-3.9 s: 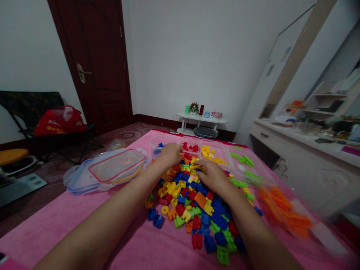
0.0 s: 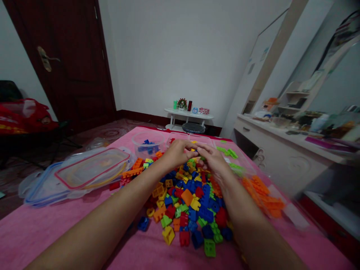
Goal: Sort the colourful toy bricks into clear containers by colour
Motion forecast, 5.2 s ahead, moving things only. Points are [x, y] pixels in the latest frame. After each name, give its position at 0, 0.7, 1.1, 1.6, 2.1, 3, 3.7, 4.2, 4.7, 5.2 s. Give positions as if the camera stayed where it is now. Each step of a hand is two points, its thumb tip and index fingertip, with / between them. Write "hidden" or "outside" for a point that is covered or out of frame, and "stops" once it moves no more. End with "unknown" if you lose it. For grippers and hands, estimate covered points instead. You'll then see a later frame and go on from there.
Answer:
bunch of orange toy bricks: hidden hidden hidden hidden hidden hidden [217, 151] [207, 147] [249, 159] hidden
left hand: [197, 154]/[201, 150] [189, 165]/[199, 157] [189, 166]/[191, 166] [186, 171]/[191, 171] [194, 159]/[193, 154] [187, 171]/[190, 169] [213, 188]/[225, 191] [206, 157]/[201, 153] [203, 152]/[204, 151] [190, 141]/[192, 142]
right hand: [197, 148]/[195, 145] [218, 167]/[218, 164] [226, 180]/[217, 174] [205, 165]/[199, 163] [197, 161]/[195, 157] [210, 167]/[200, 159] [217, 157]/[221, 157] [209, 153]/[208, 148] [263, 169]/[253, 164] [194, 202]/[191, 193]

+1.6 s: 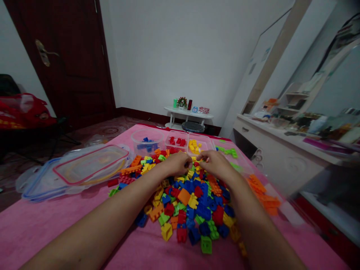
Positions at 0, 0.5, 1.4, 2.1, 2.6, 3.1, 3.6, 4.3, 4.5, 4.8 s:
bunch of orange toy bricks: hidden hidden hidden [216, 150] [206, 145] [247, 158] hidden hidden hidden hidden
left hand: [185, 169]/[189, 170] [192, 158]/[192, 152] [185, 169]/[189, 168] [211, 186]/[222, 189] [205, 155]/[200, 152] [202, 151]/[203, 149] [189, 139]/[191, 140] [171, 141]/[174, 141] [163, 148]/[168, 147] [160, 156]/[169, 154]
right hand: [204, 164]/[198, 161] [196, 160]/[194, 155] [208, 165]/[199, 158] [216, 156]/[219, 156] [208, 152]/[207, 146] [261, 168]/[252, 163] [192, 200]/[189, 191] [174, 196]/[172, 187] [178, 197]/[174, 189] [182, 198]/[175, 190]

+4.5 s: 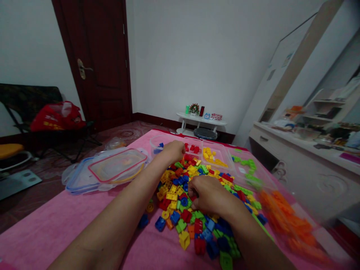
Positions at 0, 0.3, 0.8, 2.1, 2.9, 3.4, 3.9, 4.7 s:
bunch of red toy bricks: hidden hidden hidden [215, 179] [217, 157] [261, 162] [289, 179] [209, 155]
left hand: [180, 155]/[184, 154] [176, 163]/[184, 161] [193, 164]/[191, 163] [189, 178]/[192, 176] [214, 159]/[206, 160] [199, 153]/[194, 155] [192, 152]/[189, 153] [179, 149]/[179, 149]
right hand: [195, 206]/[191, 197] [199, 207]/[192, 198] [192, 170]/[196, 156] [215, 185]/[215, 178] [208, 161]/[208, 156] [249, 165]/[254, 169] [273, 176]/[275, 185] [201, 160]/[207, 162]

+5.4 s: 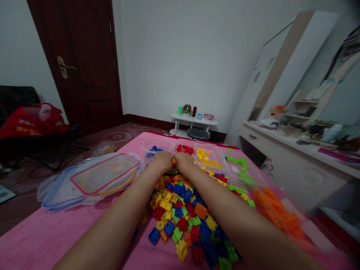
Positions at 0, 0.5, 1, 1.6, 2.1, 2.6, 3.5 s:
bunch of orange toy bricks: [174, 161] [190, 156] [257, 172] hidden hidden hidden hidden
left hand: [170, 172]/[172, 165] [183, 159]/[184, 161] [214, 173]/[215, 167] [177, 183]/[179, 178] [183, 154]/[182, 159] unknown
right hand: [178, 166]/[176, 161] [192, 160]/[192, 159] [251, 172]/[254, 175] [237, 182]/[235, 177] [202, 178]/[200, 178] [190, 183]/[182, 182] [195, 175]/[194, 174]

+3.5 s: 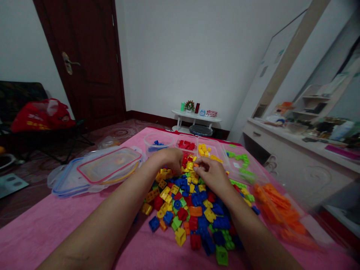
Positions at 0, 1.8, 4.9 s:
left hand: [179, 175]/[178, 171] [215, 152]/[214, 156] [202, 129]/[211, 142]
right hand: [195, 168]/[194, 166] [260, 173]/[268, 179] [200, 189]/[197, 187]

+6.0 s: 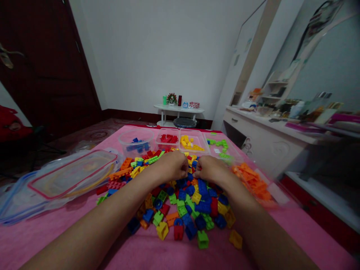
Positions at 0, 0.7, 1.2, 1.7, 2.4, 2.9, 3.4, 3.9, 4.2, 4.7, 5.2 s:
handful of red toy bricks: [213, 155] [218, 143] [212, 149] [193, 158] [195, 159] [166, 137] stops
left hand: [184, 174]/[186, 175] [220, 220]/[221, 218] [195, 193]/[196, 191] [194, 146]/[193, 152] [158, 118]/[157, 118] [155, 115]/[156, 117] [170, 158]/[175, 155] [170, 160]/[174, 154] [170, 160]/[175, 158] [165, 155]/[170, 151] [167, 176]/[168, 168]
right hand: [195, 175]/[200, 174] [219, 135]/[215, 138] [209, 135]/[206, 140] [197, 139]/[188, 151] [193, 147]/[187, 150] [174, 113]/[171, 120] [188, 151]/[186, 150] [189, 160]/[185, 156] [188, 169]/[183, 166] [180, 172]/[173, 168] [181, 168]/[174, 159]

